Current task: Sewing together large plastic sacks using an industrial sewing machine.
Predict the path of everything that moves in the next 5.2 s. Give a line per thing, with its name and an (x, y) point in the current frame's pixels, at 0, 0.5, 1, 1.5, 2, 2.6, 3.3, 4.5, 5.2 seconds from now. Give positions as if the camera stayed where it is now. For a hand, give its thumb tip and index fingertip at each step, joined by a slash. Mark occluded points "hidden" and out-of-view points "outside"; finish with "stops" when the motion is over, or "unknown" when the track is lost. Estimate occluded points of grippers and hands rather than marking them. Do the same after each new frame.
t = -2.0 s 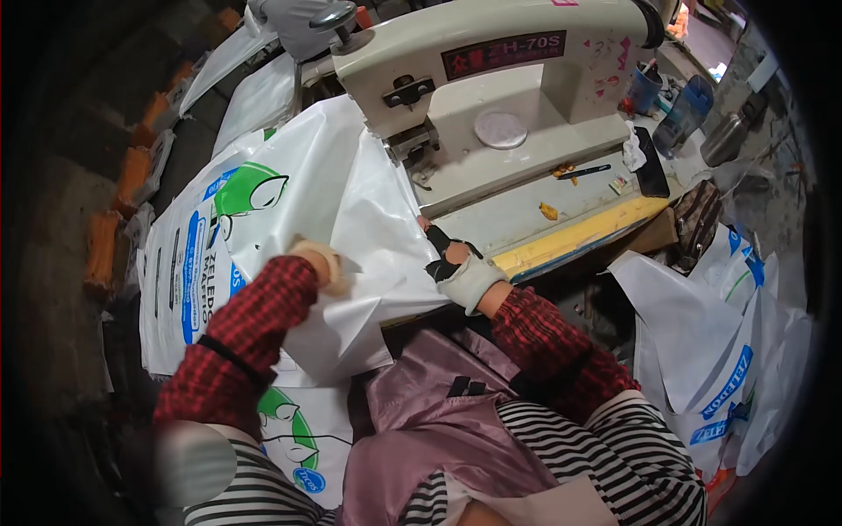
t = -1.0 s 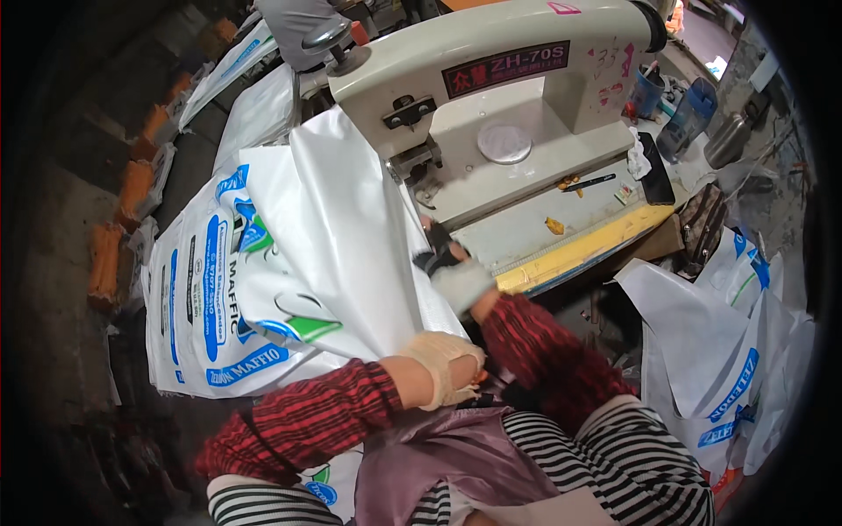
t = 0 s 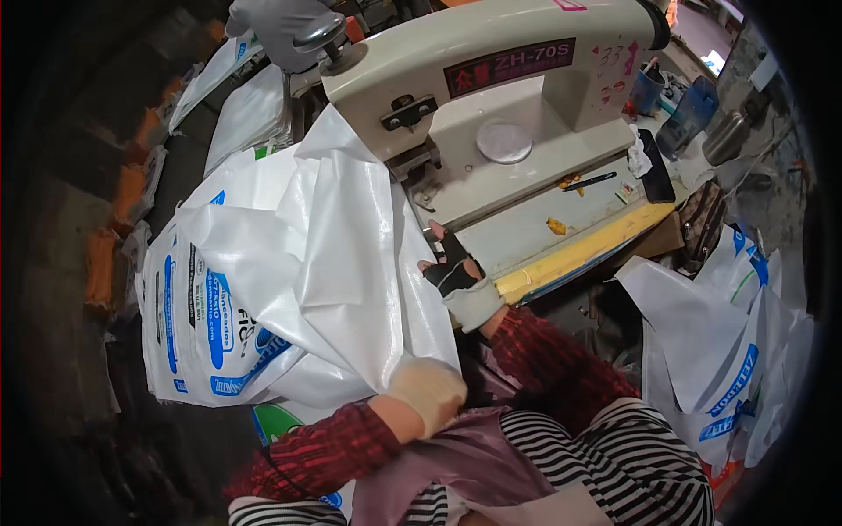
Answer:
white printed plastic feed sack: (316, 256) (314, 226) (275, 194) (300, 248) (262, 209) (84, 291) (122, 370) (285, 484) (297, 456)
left hand: (448, 401)/(442, 395) (435, 314)/(438, 290) (380, 254)/(390, 229) (416, 424)/(410, 418) (441, 265)/(436, 263) (234, 263)/(212, 252) (225, 356)/(240, 358) outside (391, 478)/(390, 476)
right hand: (427, 267)/(433, 227) (450, 326)/(449, 320) (432, 284)/(438, 279) (455, 318)/(455, 304) (446, 235)/(436, 220) (360, 220)/(350, 164) outside (357, 383)/(358, 377) (382, 352)/(388, 342)

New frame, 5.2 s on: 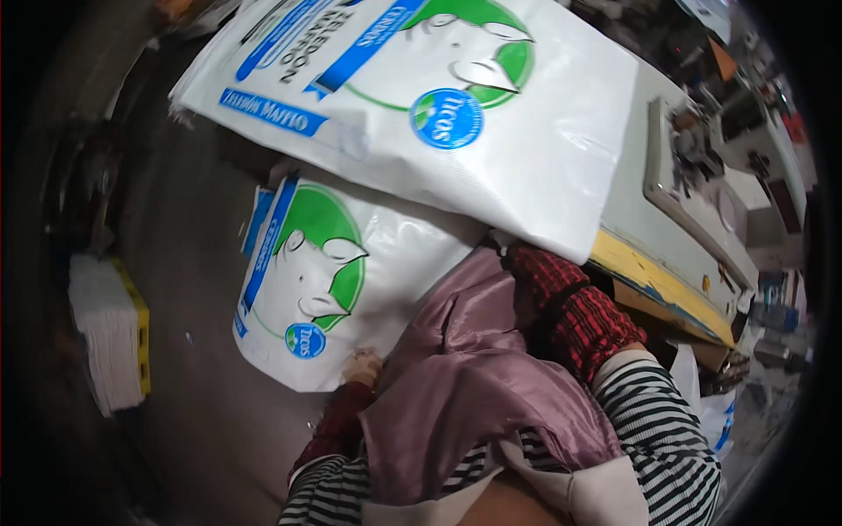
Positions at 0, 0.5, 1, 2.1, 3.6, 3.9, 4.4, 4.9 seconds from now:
white printed plastic feed sack: (342, 276) (608, 405) stops
white printed plastic feed sack: (434, 85) (442, 82) (451, 73) (536, 135) (574, 127) (554, 112) (564, 134) (569, 118)
left hand: (376, 357)/(371, 353) (585, 180)/(577, 149) (547, 125)/(544, 119) (719, 40)/(711, 30) (650, 337)/(645, 300) (614, 345)/(612, 325) (607, 397)/(604, 378) (644, 374)/(639, 355)
right hand: (489, 235)/(498, 231) (536, 313)/(531, 293) (601, 162)/(609, 151) (627, 267)/(620, 259) (640, 276)/(636, 268) (663, 210)/(668, 189) (637, 273)/(635, 259) (623, 268)/(622, 255)

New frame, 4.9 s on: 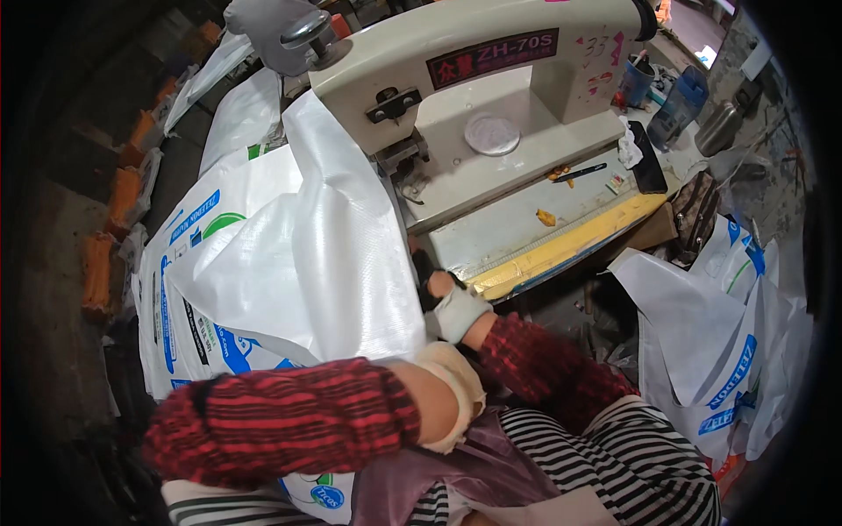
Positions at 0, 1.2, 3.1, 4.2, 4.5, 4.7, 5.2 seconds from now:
white printed plastic feed sack: (303, 256) (166, 205) (258, 484) (315, 478) stops
left hand: (447, 426)/(441, 407) (307, 200)/(306, 191) outside (299, 387)/(290, 381) (339, 274)/(324, 266) (324, 277)/(320, 276) (220, 271)/(223, 272)
right hand: (430, 314)/(431, 298) (423, 229)/(414, 212) (352, 391)/(344, 381) (396, 373)/(397, 362) (410, 402)/(399, 377) (374, 314)/(366, 308) (366, 386)/(372, 368)

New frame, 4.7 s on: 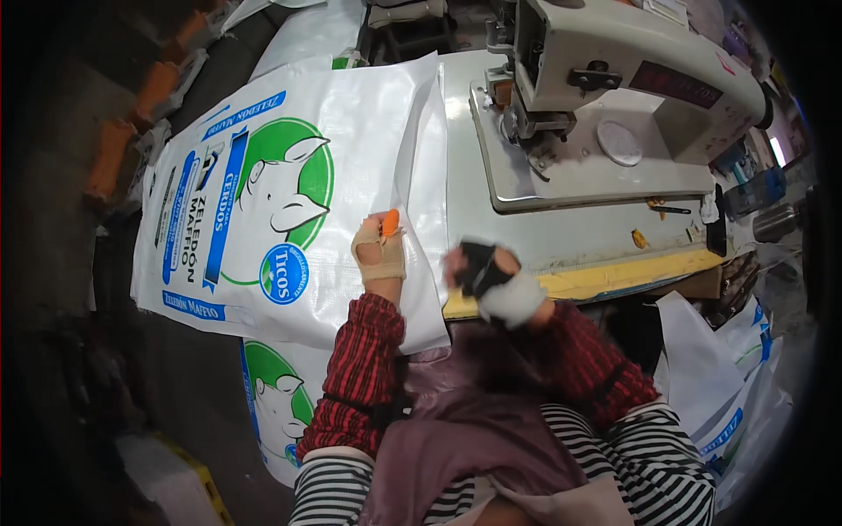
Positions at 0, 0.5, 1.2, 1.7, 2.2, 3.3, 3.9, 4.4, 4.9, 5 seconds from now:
white printed plastic feed sack: (289, 210) (291, 197) (283, 198) (305, 195) (380, 250) (355, 181) (352, 207) (353, 185) (354, 160) (349, 156)
left hand: (397, 222)/(391, 220) (274, 181)/(276, 183) (328, 195)/(295, 194) (277, 5)/outside (497, 149)/(485, 143) (345, 322)/(337, 293) (514, 452)/(512, 431) (501, 354)/(513, 334) (496, 205)/(513, 195) (492, 188)/(502, 182)
right hand: (465, 283)/(456, 273) (414, 357)/(418, 336) (399, 186)/(420, 180) (412, 260)/(414, 258) (557, 333)/(558, 300) (527, 255)/(525, 214) (509, 326)/(514, 289) (513, 313)/(511, 284) (520, 308)/(516, 291) (520, 285)/(515, 260)

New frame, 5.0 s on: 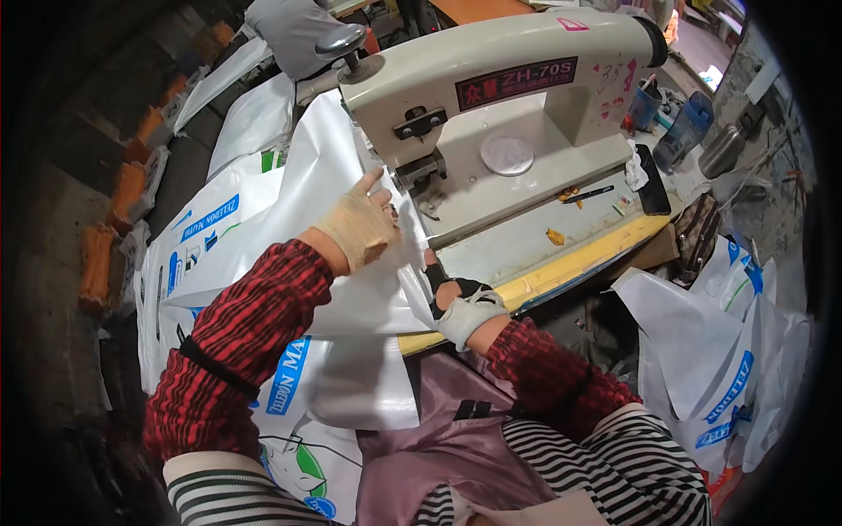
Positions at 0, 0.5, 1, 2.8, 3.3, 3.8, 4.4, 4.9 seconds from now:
white printed plastic feed sack: (296, 237) (313, 280) (273, 234) (282, 455) (304, 474) (317, 451) (315, 461) (323, 445)
left hand: (377, 244)/(385, 236) (463, 424)/(460, 415) (395, 230)/(389, 224) outside outside outside/(360, 514) outside (422, 511)/(403, 502)
right hand: (448, 314)/(442, 293) (441, 309)/(442, 276) (446, 244)/(435, 232) (269, 278)/(250, 266) (325, 390)/(328, 383) (383, 360)/(386, 353) (380, 363)/(381, 356) (369, 353)/(375, 346)

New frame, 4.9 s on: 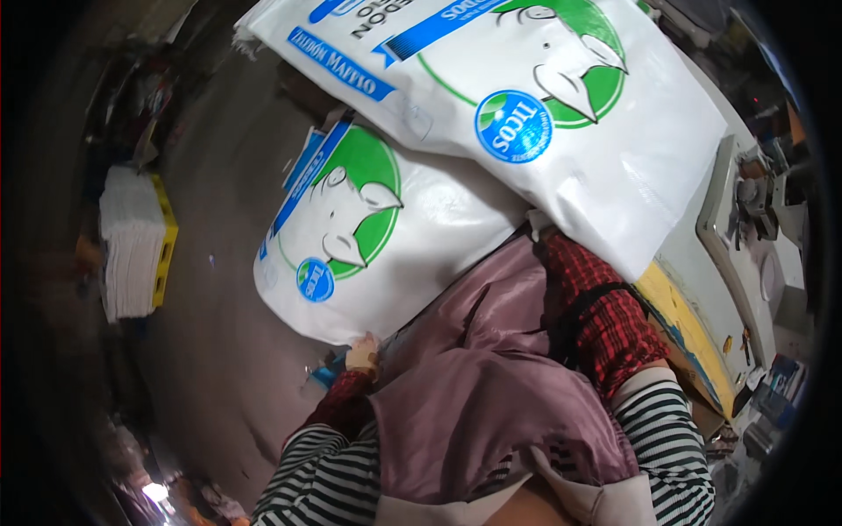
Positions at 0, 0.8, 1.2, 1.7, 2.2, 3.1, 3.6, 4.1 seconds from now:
white printed plastic feed sack: (375, 224) (405, 254) stops
white printed plastic feed sack: (520, 79) (520, 79) (520, 79) (524, 61) (515, 68) (532, 69) (570, 114) (558, 151)
right hand: (521, 207)/(527, 207) (588, 300)/(596, 293) (590, 302)/(593, 299) (573, 306)/(575, 303) (628, 314)/(629, 301) (683, 174)/(679, 176) (707, 278)/(708, 264) (630, 350)/(636, 335)

